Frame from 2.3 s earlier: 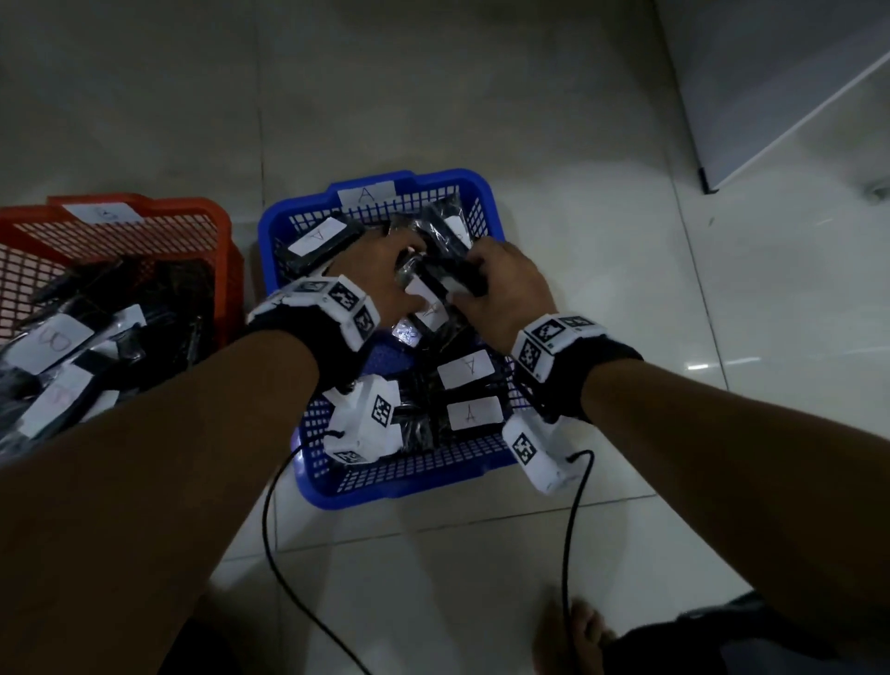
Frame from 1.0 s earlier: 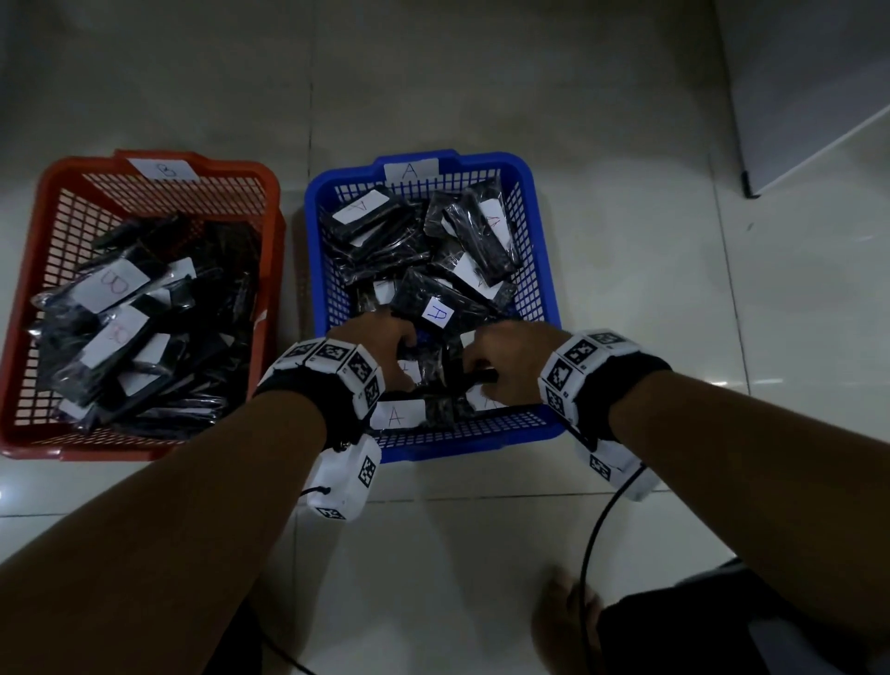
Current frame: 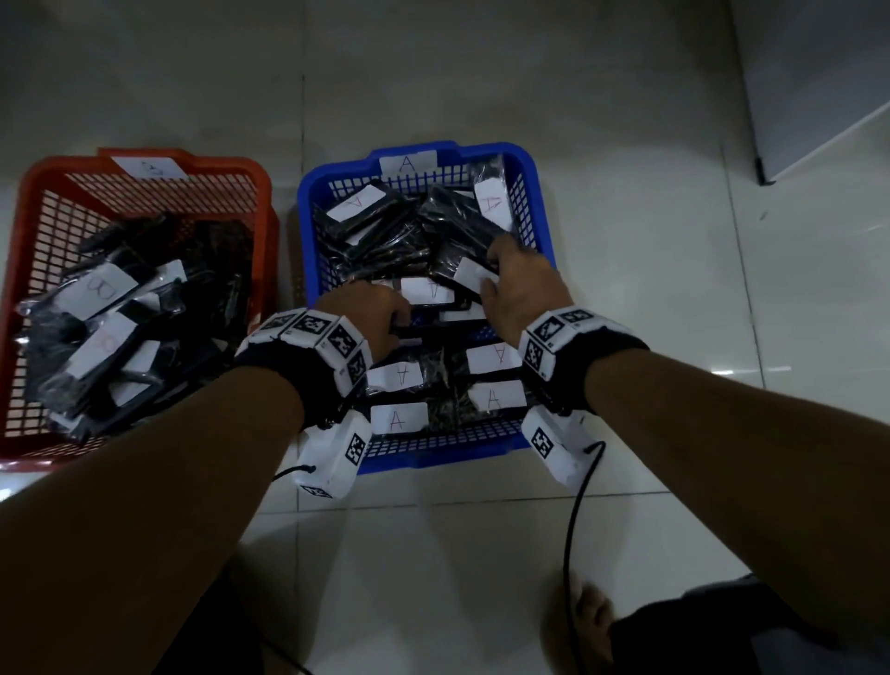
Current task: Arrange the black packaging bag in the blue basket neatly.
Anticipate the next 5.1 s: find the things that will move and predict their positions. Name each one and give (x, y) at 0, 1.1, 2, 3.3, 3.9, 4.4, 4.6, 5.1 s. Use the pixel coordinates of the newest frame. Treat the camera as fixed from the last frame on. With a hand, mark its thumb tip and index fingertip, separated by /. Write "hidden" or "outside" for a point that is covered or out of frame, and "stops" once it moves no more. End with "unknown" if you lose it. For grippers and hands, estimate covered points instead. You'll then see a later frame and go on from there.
black bag with A label: hidden hidden (458, 255) (468, 380) stops
black bag with small white label: hidden hidden hidden hidden (421, 290) (410, 287) (394, 289) (385, 289)
left hand: (401, 333)/(402, 327) (385, 304)/(371, 282) (403, 312)/(395, 320) (396, 304)/(406, 301) (393, 305)/(405, 299) (389, 279)/(394, 264) (338, 296)/(319, 259) (329, 310)/(312, 297)
right hand: (485, 277)/(492, 254) (447, 383)/(472, 378) (456, 267)/(463, 246) (459, 316)/(465, 323) (469, 309)/(445, 273) (463, 293)/(472, 294) (418, 304)/(430, 300) (423, 291)/(411, 291)

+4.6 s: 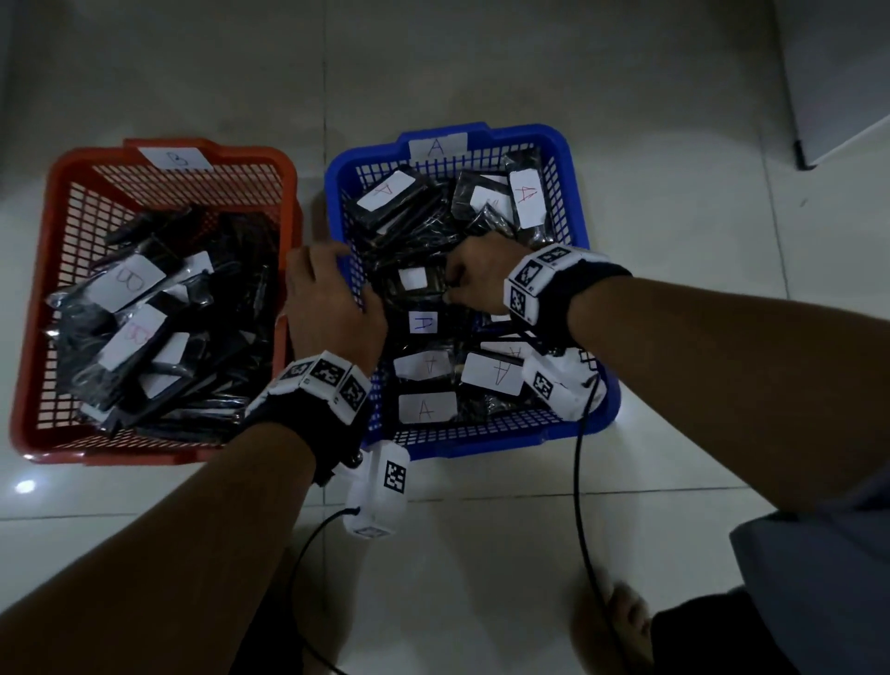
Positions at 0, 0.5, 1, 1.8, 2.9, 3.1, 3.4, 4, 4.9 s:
black bag with A label: (527, 196) (527, 196) (527, 196) (527, 196) (527, 196) (527, 196) (527, 196) (518, 202) (509, 202)
left hand: (365, 287)/(345, 249) (354, 302)/(336, 289) (355, 302)/(342, 296) (358, 301)/(343, 294) (359, 299)/(342, 288) (358, 301)/(340, 287) (357, 303)/(340, 289) (440, 261)/(435, 236) (418, 275)/(425, 229)
right hand: (445, 295)/(456, 291) (448, 283)/(436, 283) (439, 285)/(454, 280) (453, 314)/(464, 284) (452, 296)/(466, 286) (443, 306)/(471, 294) (449, 312)/(469, 283) (510, 215)/(518, 184) (495, 311)/(491, 303)

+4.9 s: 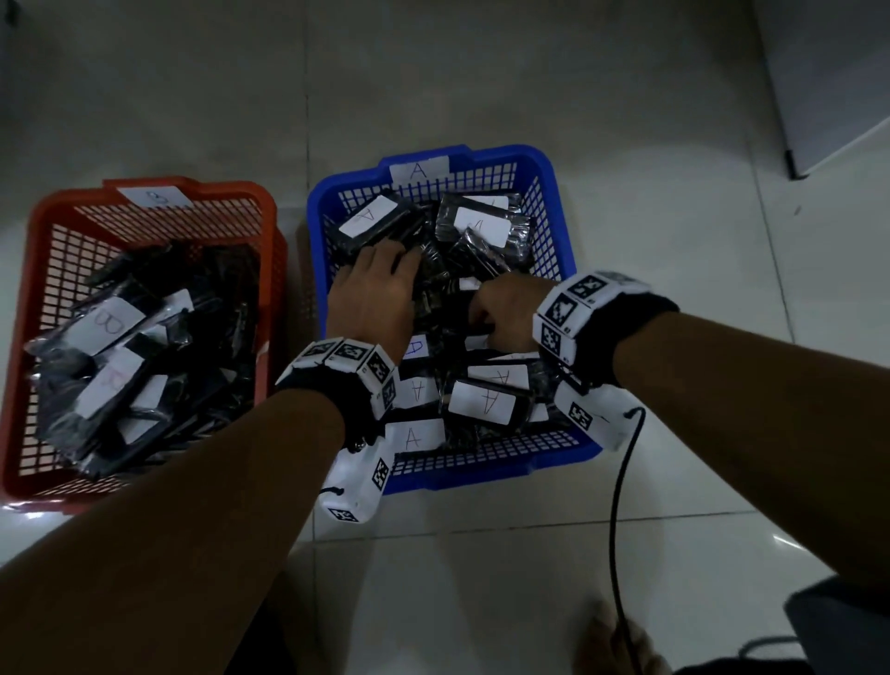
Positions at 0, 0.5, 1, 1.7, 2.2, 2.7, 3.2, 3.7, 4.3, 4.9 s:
black bag with A label: (369, 220) (369, 220) (369, 220) (369, 220) (369, 220) (405, 227) (409, 284) (415, 362) (418, 353) (411, 361)
black bag with A label: (483, 227) (483, 227) (483, 227) (483, 227) (483, 227) (483, 227) (481, 254) (491, 330) (491, 339) (503, 344)
left hand: (405, 303)/(410, 257) (410, 293)/(419, 256) (422, 329)/(433, 307) (426, 374)/(429, 328) (422, 277)/(416, 256) (404, 258)/(398, 218) (408, 316)/(401, 255) (414, 392)/(421, 333) (414, 382)/(420, 323) (438, 338)/(417, 303)
right hand: (485, 336)/(481, 328) (494, 307)/(488, 309) (499, 331)/(503, 323) (483, 301)/(499, 268) (482, 342)/(487, 305) (476, 315)/(479, 292) (483, 268)/(491, 222) (493, 323)/(487, 310) (498, 327)/(481, 317) (484, 289)/(488, 263)

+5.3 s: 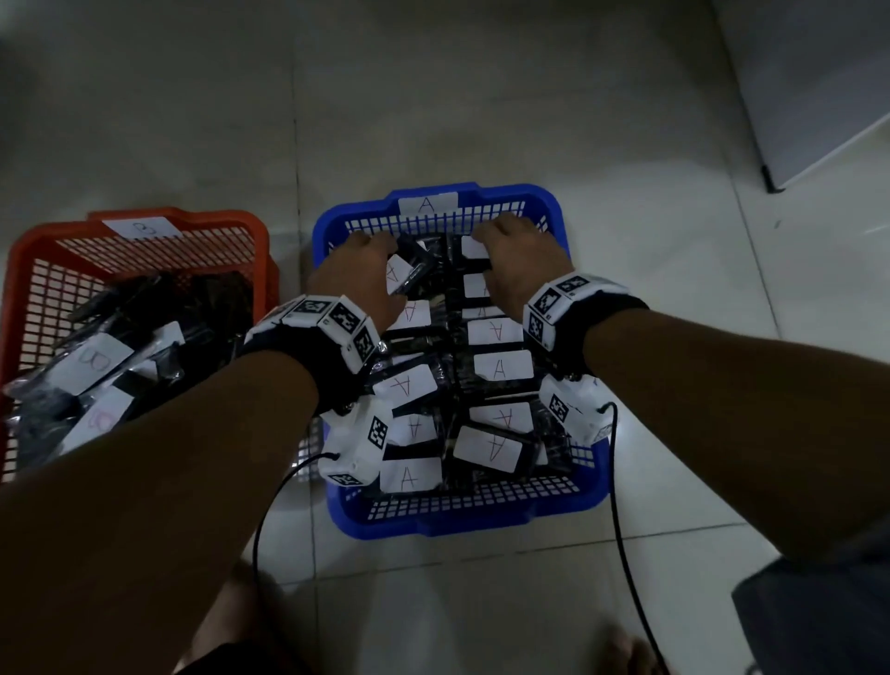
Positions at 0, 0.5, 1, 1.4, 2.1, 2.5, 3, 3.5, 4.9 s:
black bag with A label: (403, 271) (404, 301) (402, 298) (385, 311) (381, 304) (377, 307) (375, 306) (439, 277) (385, 301)
left hand: (402, 294)/(393, 245) (398, 339)/(406, 279) (398, 333)/(398, 270) (345, 336)/(310, 267) (341, 336)/(310, 284) (341, 330)/(306, 289) (342, 332)/(304, 277) (391, 331)/(399, 304) (349, 319)/(307, 278)
right hand: (494, 278)/(478, 231) (483, 310)/(474, 263) (468, 316)/(476, 292) (406, 327)/(406, 295) (410, 318)/(413, 295) (422, 345)/(429, 309) (403, 304)/(436, 269) (471, 264)/(472, 262) (416, 280)/(433, 269)

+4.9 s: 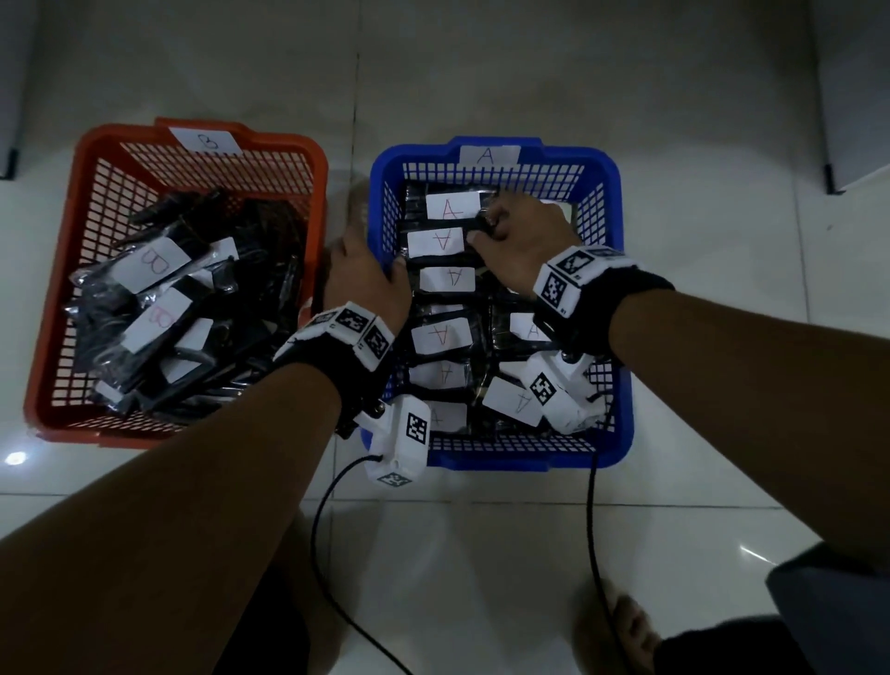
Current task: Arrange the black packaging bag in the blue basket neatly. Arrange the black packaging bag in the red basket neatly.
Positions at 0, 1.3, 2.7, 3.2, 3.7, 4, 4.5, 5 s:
black bag with A label: (442, 335) (446, 329) (457, 335) (461, 333) (450, 336) (450, 336) (450, 336) hidden
black bag with A label: (512, 401) (533, 376) (537, 370) (527, 375) (500, 380) (507, 365) hidden hidden
left hand: (397, 259)/(361, 213) (461, 412)/(463, 358) (465, 361)/(459, 316) (474, 359)/(475, 313) (386, 316)/(357, 272) (382, 317)/(360, 286) (329, 246)/(322, 211) (172, 228)/(175, 190)
right hand: (469, 228)/(484, 221) (549, 399)/(542, 355) (555, 380)/(531, 341) (516, 407)/(510, 375) (521, 427)/(494, 390) (494, 389)/(496, 362) (420, 234)/(421, 203) (248, 208)/(261, 163)

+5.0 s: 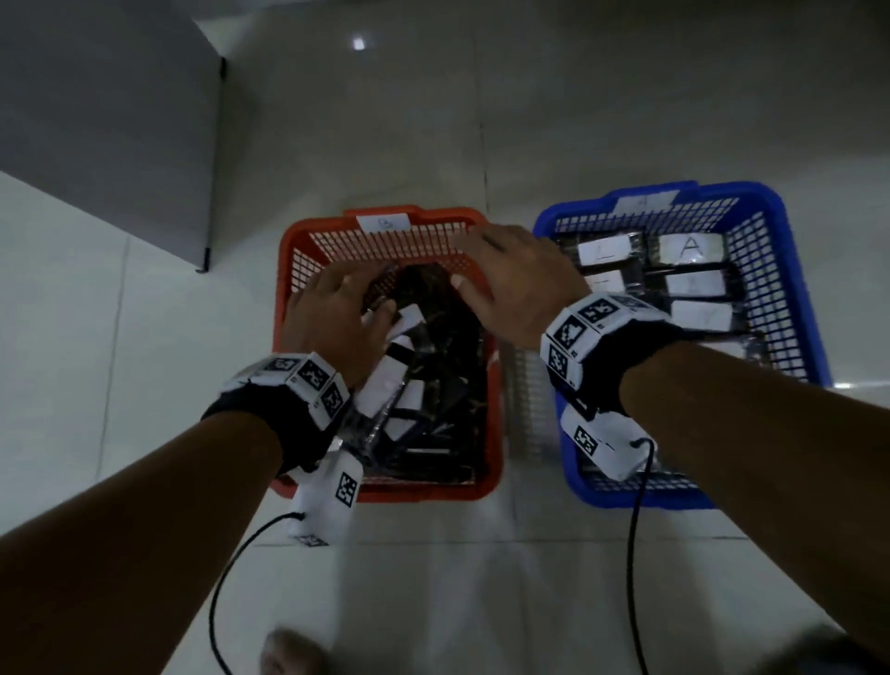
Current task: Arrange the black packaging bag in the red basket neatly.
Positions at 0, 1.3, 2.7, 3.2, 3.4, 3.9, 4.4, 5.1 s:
red plastic basket: (389, 355) (377, 365) (378, 375) stops
wide black bag with white label: hidden hidden (468, 245) (416, 276) (407, 277) (407, 272) (407, 283) (405, 285)
left hand: (389, 302)/(378, 268) (295, 305)/(287, 302) (433, 291)/(430, 281) (367, 319)/(369, 330) (369, 313)/(359, 331) (387, 301)/(395, 309) (379, 321)/(386, 323) (387, 331)/(370, 308)
right hand: (459, 278)/(459, 237) (361, 261)/(379, 289) (476, 235)/(490, 207) (425, 269)/(413, 245) (405, 265)/(391, 251) (418, 263)/(390, 241) (421, 267)/(409, 253) (428, 306)/(426, 307)

